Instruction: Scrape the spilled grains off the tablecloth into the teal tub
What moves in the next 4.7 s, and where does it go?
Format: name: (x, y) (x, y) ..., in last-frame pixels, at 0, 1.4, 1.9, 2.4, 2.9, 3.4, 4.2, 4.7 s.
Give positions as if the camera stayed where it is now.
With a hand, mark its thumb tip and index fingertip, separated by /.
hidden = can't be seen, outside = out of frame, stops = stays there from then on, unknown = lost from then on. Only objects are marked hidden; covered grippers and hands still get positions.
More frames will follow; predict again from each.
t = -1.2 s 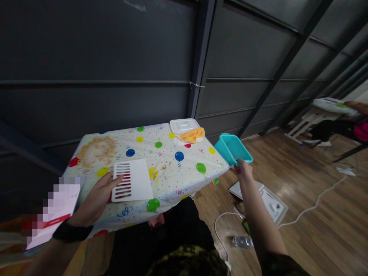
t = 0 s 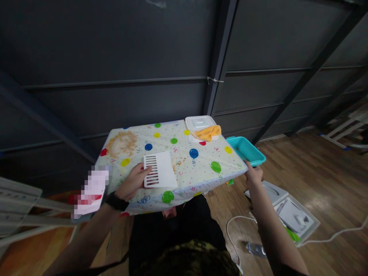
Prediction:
white slotted scraper: (159, 169) (168, 152) (180, 157) (173, 166) (189, 162) (192, 163) (202, 166) (181, 154)
left hand: (154, 168)/(154, 166) (165, 145)/(166, 145) (175, 150)/(176, 150) (167, 161)/(167, 159) (184, 158)/(183, 156) (188, 160)/(187, 158) (200, 167)/(196, 163) (177, 147)/(176, 148)

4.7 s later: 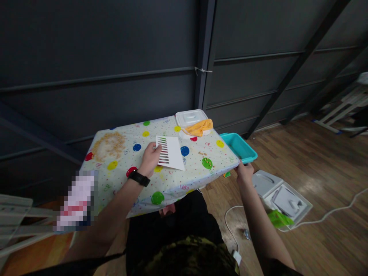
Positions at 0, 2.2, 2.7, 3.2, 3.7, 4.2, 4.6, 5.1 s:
teal plastic tub: (239, 148) hidden hidden (247, 152) (259, 155) (258, 144) (193, 143) (156, 137)
white slotted scraper: (170, 153) (205, 155) (224, 150) (223, 145) (211, 152) (169, 162) (166, 165) (157, 165)
left hand: (164, 146)/(163, 147) (201, 153)/(200, 151) (221, 147)/(219, 143) (223, 141)/(220, 138) (206, 146)/(205, 146) (161, 160)/(162, 159) (153, 168)/(156, 161) (124, 152)/(138, 147)

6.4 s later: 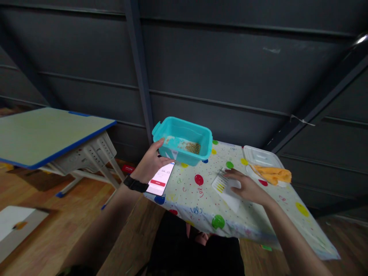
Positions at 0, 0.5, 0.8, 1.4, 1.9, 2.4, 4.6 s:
teal plastic tub: hidden (217, 154) (231, 153) (224, 147) stops
right hand: (230, 189)/(223, 176) (238, 179)/(233, 169) (252, 158)/(248, 159) (241, 150)/(242, 150) (235, 170)/(240, 170) (235, 175)/(238, 173) (295, 260)/(292, 251)

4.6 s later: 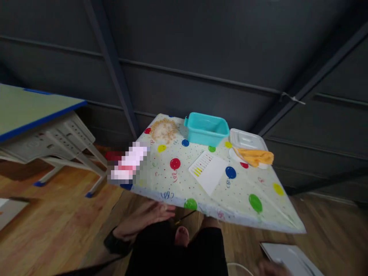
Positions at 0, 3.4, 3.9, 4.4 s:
teal plastic tub: (207, 129) (155, 260) (154, 246) (157, 241)
white slotted scraper: (208, 170) (187, 188) (199, 163) (197, 162)
left hand: (167, 203)/(174, 203) outside outside/(125, 243) (117, 269)/(132, 237)
right hand: (262, 236)/(261, 227) (208, 198)/(212, 193) (212, 159)/(215, 158) (209, 157)/(216, 155)

